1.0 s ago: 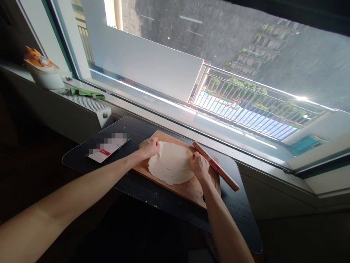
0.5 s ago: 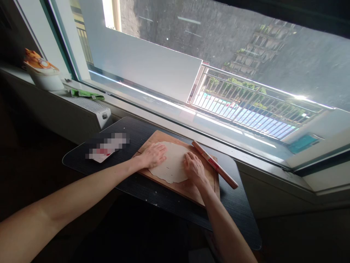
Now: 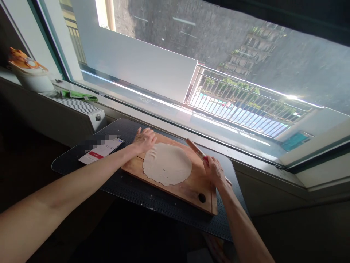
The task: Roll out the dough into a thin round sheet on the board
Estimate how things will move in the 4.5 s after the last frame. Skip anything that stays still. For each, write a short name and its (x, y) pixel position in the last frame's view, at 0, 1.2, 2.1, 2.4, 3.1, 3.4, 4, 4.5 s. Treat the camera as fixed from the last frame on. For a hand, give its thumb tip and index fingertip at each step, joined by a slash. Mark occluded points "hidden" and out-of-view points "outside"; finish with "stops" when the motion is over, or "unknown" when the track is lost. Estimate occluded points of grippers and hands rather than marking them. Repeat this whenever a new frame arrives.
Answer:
wooden rolling pin with red label: (208, 161) (179, 159) (179, 159) (178, 162) (179, 158) (179, 161) stops
left hand: (157, 137)/(157, 138) (172, 147)/(171, 139) (172, 148)/(171, 141) (171, 152)/(171, 144) (172, 146)/(171, 139) (171, 151)/(171, 143) stops
right hand: (203, 160)/(201, 157) (184, 150)/(187, 146) (183, 152)/(185, 147) (182, 155)/(184, 149) (183, 149)/(186, 144) (183, 153)/(184, 148) stops

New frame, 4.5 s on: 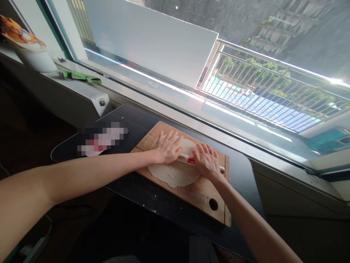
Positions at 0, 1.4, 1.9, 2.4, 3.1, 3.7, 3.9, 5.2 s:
wooden rolling pin with red label: (189, 159) (188, 159) (189, 158) (189, 153) (188, 148) (188, 150) (188, 154) (189, 149)
left hand: (181, 147)/(181, 135) (181, 146)/(181, 135) (182, 145)/(181, 134) (181, 139)/(181, 130) (183, 135)/(180, 128) (184, 138)/(181, 130) (184, 141)/(182, 132) (184, 132)/(182, 126)
right hand: (194, 149)/(195, 143) (194, 147)/(194, 143) (195, 145)/(194, 144) (197, 145)/(196, 145) (197, 138)/(199, 135) (197, 142)/(196, 141) (197, 145)/(196, 144) (198, 138)/(198, 138)

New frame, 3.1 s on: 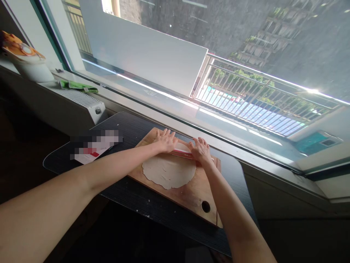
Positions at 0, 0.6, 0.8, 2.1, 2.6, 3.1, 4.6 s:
left hand: (177, 140)/(174, 134) (178, 143)/(175, 135) (178, 146)/(177, 137) (178, 137)/(177, 132) (179, 133)/(176, 128) (177, 143)/(177, 136) (179, 140)/(177, 134)
right hand: (190, 143)/(192, 140) (190, 146)/(190, 145) (190, 149)/(190, 148) (192, 143)/(192, 143) (190, 141)/(189, 142) (188, 148)/(189, 147) (189, 144)/(188, 146)

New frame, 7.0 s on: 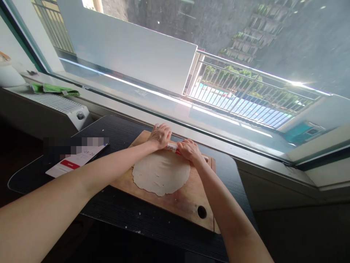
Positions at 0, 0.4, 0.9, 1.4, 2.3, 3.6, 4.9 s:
right hand: (179, 144)/(178, 149) (178, 145)/(179, 147) (180, 142)/(180, 147) (180, 141)/(180, 145) (181, 141)/(180, 146) (186, 136)/(185, 139) (186, 135)/(186, 138)

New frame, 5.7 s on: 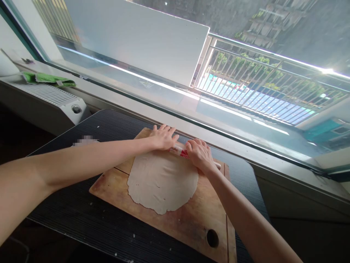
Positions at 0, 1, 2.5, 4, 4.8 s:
wooden rolling pin with red label: (182, 152) (182, 148) (179, 157) (179, 158) (176, 163)
left hand: (178, 132)/(175, 129) (178, 131)/(174, 130) (170, 140)/(171, 135) (171, 142)/(172, 132) (170, 150)/(172, 140)
right hand: (188, 139)/(187, 141) (190, 138)/(188, 142) (186, 151)/(189, 149) (190, 150)/(193, 147) (184, 158)/(188, 150)

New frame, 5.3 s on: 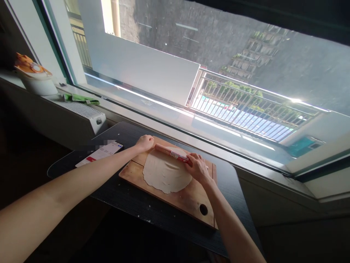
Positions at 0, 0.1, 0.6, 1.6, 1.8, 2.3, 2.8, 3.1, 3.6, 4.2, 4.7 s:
flattened dough sheet: (167, 170) (167, 170) (168, 169) (164, 159) (164, 158) (164, 158) (166, 175) (167, 175) (168, 174) stops
wooden rolling pin with red label: (175, 155) (177, 154) (210, 171) (212, 174) stops
left hand: (152, 139)/(154, 142) (154, 142)/(156, 145) (171, 149)/(169, 145) (160, 147)/(156, 146) (158, 147)/(153, 147) (155, 149)/(152, 151) (155, 155)/(152, 154) (159, 155)/(158, 155) (164, 150)/(163, 148) (169, 171)/(174, 163) (164, 164)/(166, 154)
right hand: (186, 161)/(185, 157) (190, 163)/(189, 160) (212, 177)/(213, 174) (181, 168)/(181, 166) (160, 181)/(159, 175) (172, 173)/(169, 174) (192, 172)/(191, 173) (188, 167)/(188, 169) (191, 166)/(190, 163) (186, 173)/(187, 167) (190, 173)/(190, 166)

